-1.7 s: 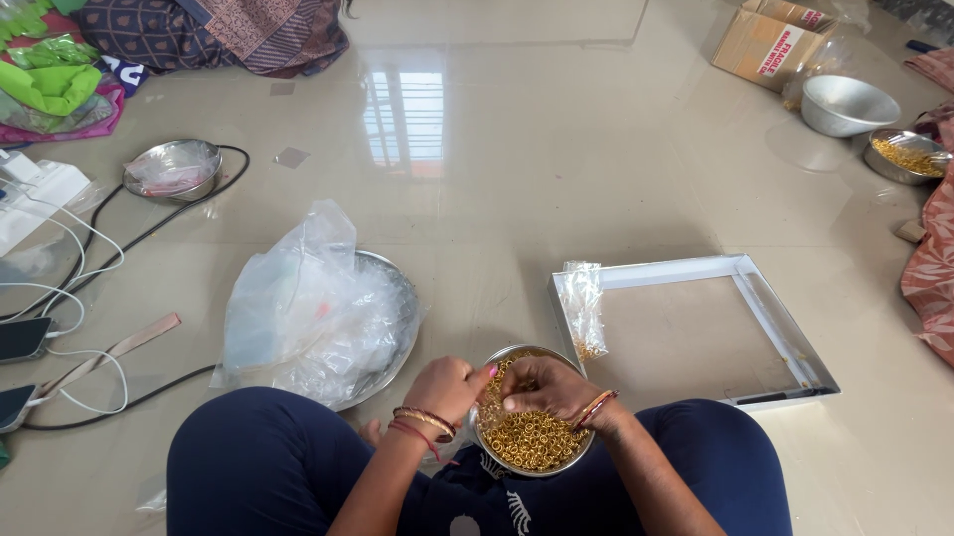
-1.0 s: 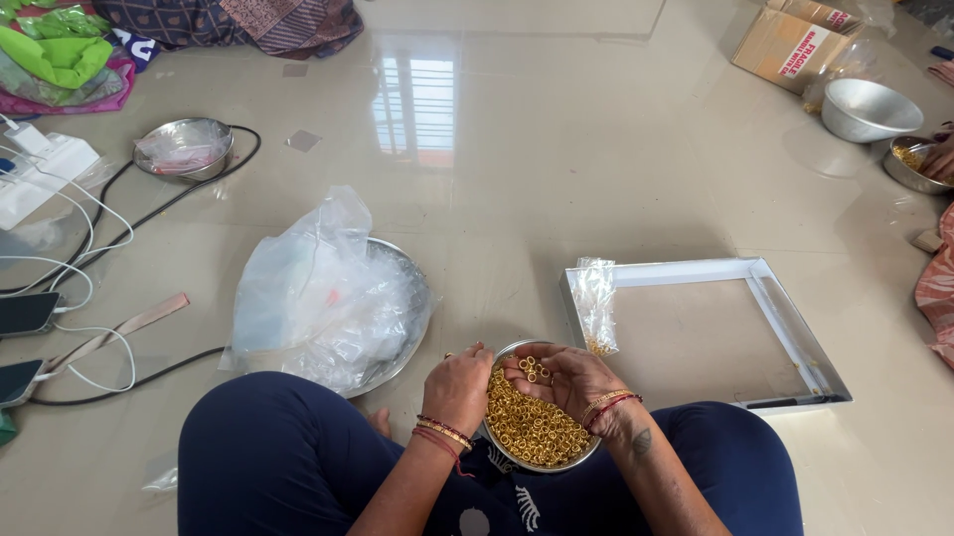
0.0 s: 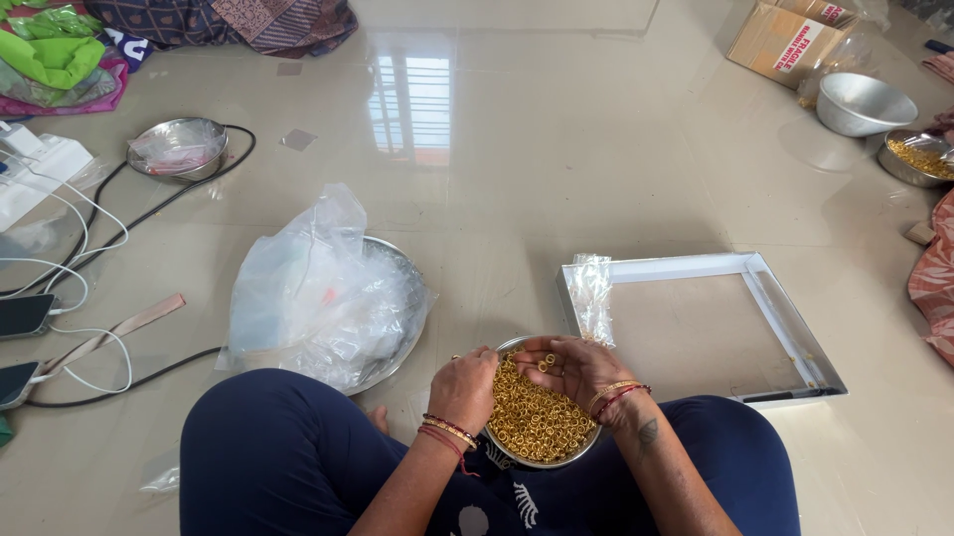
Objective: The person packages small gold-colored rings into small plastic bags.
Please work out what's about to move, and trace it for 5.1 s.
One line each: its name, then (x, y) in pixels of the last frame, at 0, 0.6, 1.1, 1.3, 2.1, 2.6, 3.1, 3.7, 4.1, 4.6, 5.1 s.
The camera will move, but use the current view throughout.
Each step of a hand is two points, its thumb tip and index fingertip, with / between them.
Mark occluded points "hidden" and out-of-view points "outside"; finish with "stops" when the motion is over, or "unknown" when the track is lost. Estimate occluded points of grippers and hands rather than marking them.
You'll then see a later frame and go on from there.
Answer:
small clear plastic bag: (495, 371) (492, 367) (492, 367) (489, 365) (509, 362) (602, 336) stops
handful of gold rings: (547, 362) hidden hidden hidden (519, 359) (602, 342) (598, 346) stops
left hand: (480, 372)/(491, 363) (476, 367)/(486, 353) (476, 374)/(493, 358) (478, 371)/(493, 357) (496, 368)/(507, 349) (483, 327)/(484, 318) (453, 340)/(449, 339) (428, 374)/(432, 377) (411, 355)/(415, 360) (466, 352)/(464, 348) (484, 362)/(478, 360)
right hand: (554, 340)/(528, 345) (513, 399)/(524, 392) (511, 390)/(519, 383) (525, 370)/(531, 370) (526, 367)/(519, 341) (617, 327)/(616, 326) (610, 338)/(638, 321) (518, 422)/(530, 379) (539, 380)/(540, 375) (538, 377)/(537, 375) (540, 385)/(545, 382)

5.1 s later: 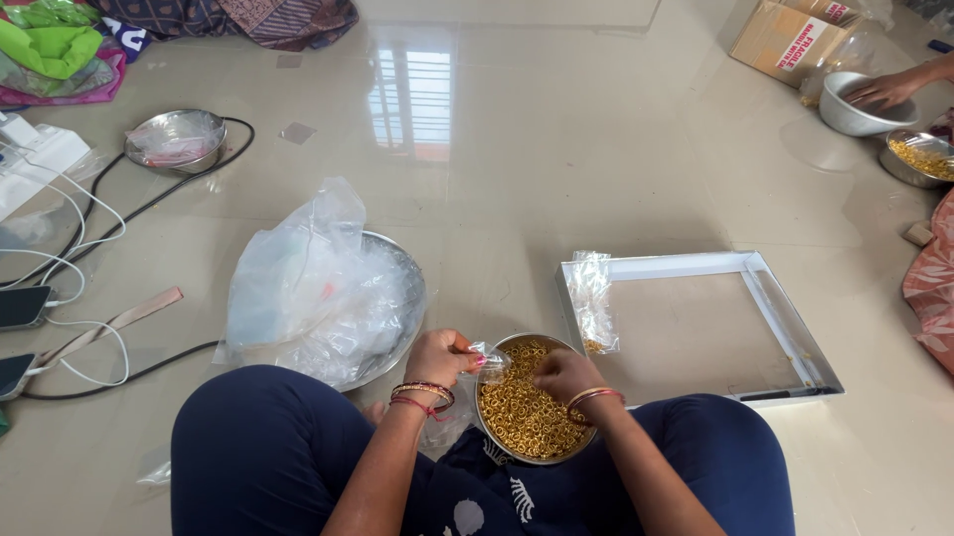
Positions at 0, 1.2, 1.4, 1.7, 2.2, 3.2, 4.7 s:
small clear plastic bag: (489, 360) (490, 355) (494, 357) (505, 360) (518, 355) (513, 344) hidden
handful of gold rings: hidden (542, 364) (523, 366) (512, 366) (521, 357) (512, 341) hidden
left hand: (480, 357)/(474, 354) (482, 345)/(479, 351) (486, 349)/(482, 353) (492, 351)/(490, 357) (504, 343)/(511, 345) (504, 340)/(515, 340) (423, 357)/(429, 362)
right hand: (535, 381)/(539, 378) (554, 361)/(532, 354) (535, 365)/(523, 360) (534, 354)/(524, 348) (532, 342)/(523, 336) (524, 316)/(536, 302) (537, 390)/(536, 389)

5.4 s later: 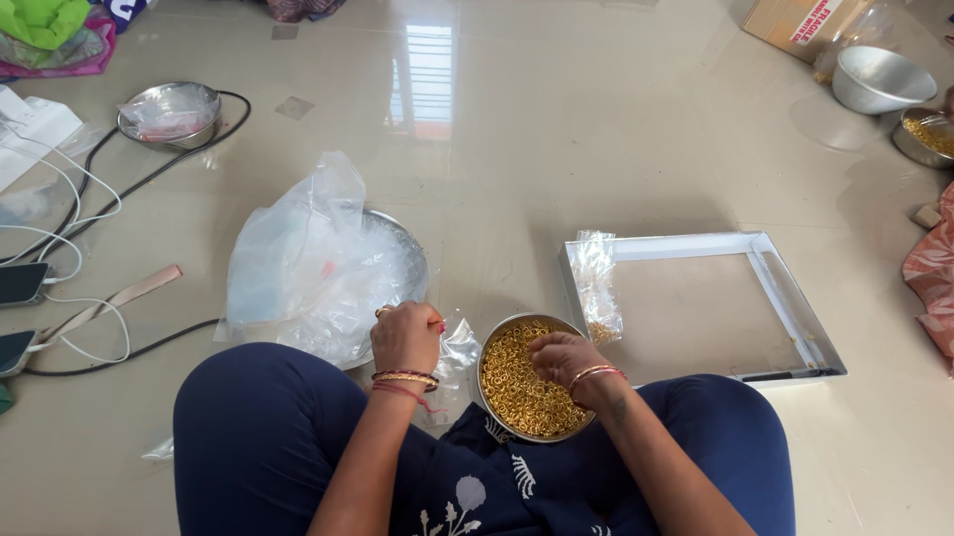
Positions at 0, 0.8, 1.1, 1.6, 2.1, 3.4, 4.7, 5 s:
small clear plastic bag: (456, 342) (461, 344) (482, 336) (473, 330) (459, 336) (507, 364) (513, 351) (513, 348)
handful of gold rings: hidden hidden hidden hidden (539, 365) (528, 359) (517, 352) (526, 352)
left hand: (434, 322)/(437, 323) (445, 327)/(450, 326) (470, 318)/(457, 326) (461, 331)/(448, 303) (447, 325)/(449, 314) (513, 359)/(501, 360) (507, 344)/(501, 346) (502, 335)/(495, 340)
right hand: (535, 357)/(533, 349) (535, 354)/(531, 354) (518, 383)/(522, 376) (521, 382)/(527, 373) (537, 354)/(531, 352) (528, 343)/(523, 339) (522, 357)/(508, 340) (523, 345)/(521, 332)

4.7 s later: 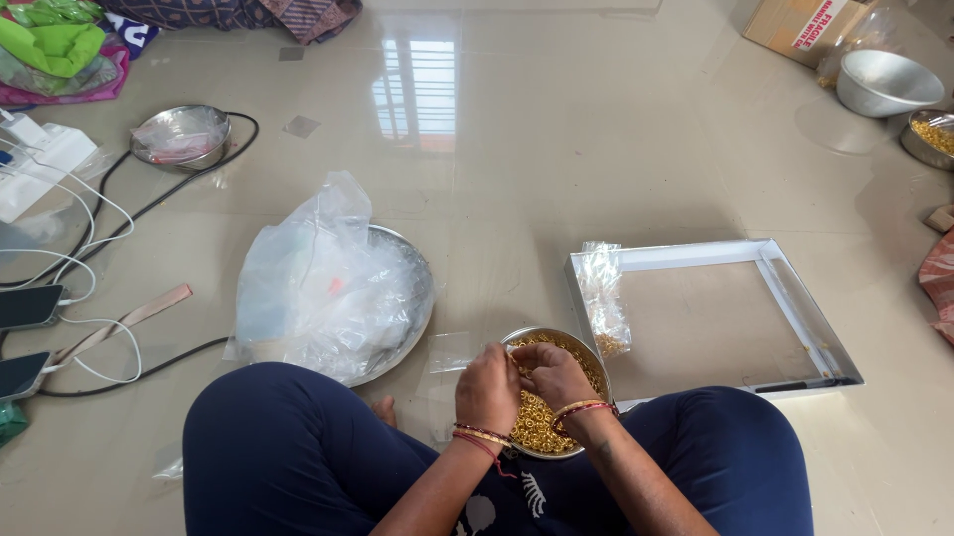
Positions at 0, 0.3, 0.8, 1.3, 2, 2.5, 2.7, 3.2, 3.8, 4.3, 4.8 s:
small clear plastic bag: (516, 369) (515, 367) (550, 364) (616, 341) (623, 347) stops
small clear plastic bag: hidden hidden hidden hidden hidden (462, 344) (466, 346) (474, 345) (476, 346) (478, 349) (483, 354)
handful of gold rings: (520, 369) (529, 370) (545, 370) (616, 357) (620, 358) (620, 358) hidden hidden hidden hidden hidden
left hand: (510, 361)/(504, 364) (504, 353)/(498, 358) (508, 338)/(504, 344) (424, 352)/(424, 351) (441, 348)/(445, 348) (445, 350)/(440, 354) (453, 353)/(446, 360) (460, 353)/(452, 359) (461, 355)/(454, 360) (464, 357)/(458, 363) (471, 361)/(462, 366)
right hand: (526, 374)/(511, 356) (526, 362)/(523, 349) (574, 349)/(571, 344) (638, 337)/(649, 320) (505, 416)/(513, 384) (546, 366)/(542, 368) (560, 347)/(547, 358) (561, 373)/(542, 361) (561, 357)/(546, 358) (560, 380)/(541, 359) (547, 377)/(547, 368)

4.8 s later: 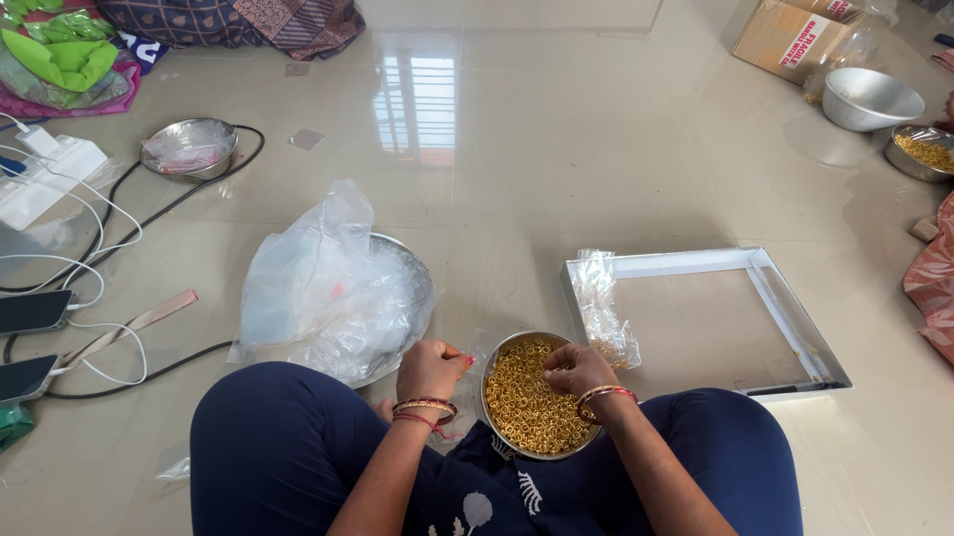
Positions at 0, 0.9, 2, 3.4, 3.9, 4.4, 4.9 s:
small clear plastic bag: (481, 351) (493, 366) (503, 370) (518, 374) (567, 340) (623, 352) (621, 357)
handful of gold rings: (532, 367) (502, 367) (515, 362) (519, 364) (556, 340) (617, 362) (616, 365)
left hand: (469, 358)/(461, 363) (498, 378)/(480, 378) (500, 367)/(492, 374) (496, 357)/(495, 366) (458, 337)/(460, 339) (426, 380)/(426, 374) (429, 390)/(427, 383)
right hand: (544, 374)/(544, 365) (513, 364)/(503, 359) (530, 363)/(510, 349) (547, 362)/(534, 330) (585, 334)/(584, 332) (634, 351)/(635, 346) (555, 356)/(560, 345)

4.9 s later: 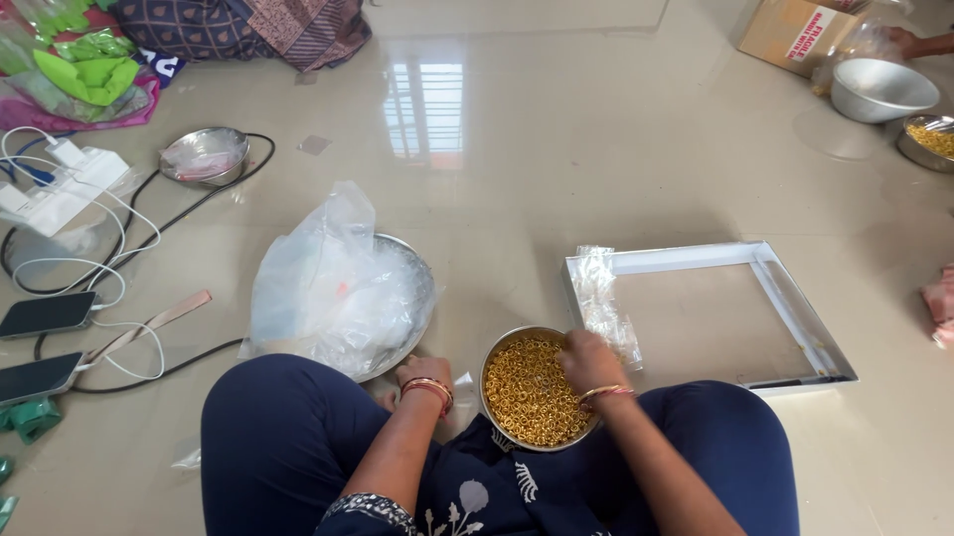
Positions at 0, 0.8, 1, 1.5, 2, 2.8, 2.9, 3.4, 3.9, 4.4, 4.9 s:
small clear plastic bag: hidden hidden hidden hidden hidden hidden hidden hidden hidden (463, 340) (495, 346)
bunch of small clear bags: hidden hidden hidden hidden hidden (415, 283) (420, 287) (444, 361) (454, 390) stops
left hand: (439, 384)/(437, 378) (444, 342)/(445, 347) (442, 358)/(441, 358) (413, 359)/(411, 348) (396, 315)/(387, 311) (412, 325)/(413, 325) (426, 322)/(431, 328) (475, 397)/(476, 402) (447, 350)/(450, 346) (449, 348)/(447, 344) (491, 348)/(484, 351)
right hand: (560, 351)/(565, 341) (531, 385)/(535, 380) (536, 383)/(541, 375) (539, 389)/(541, 386) (533, 385)/(539, 384) (533, 385)/(540, 385) (532, 385)/(539, 385) (530, 389)/(537, 385) (515, 411)/(522, 370) (534, 391)/(535, 389) (530, 387)/(531, 385)

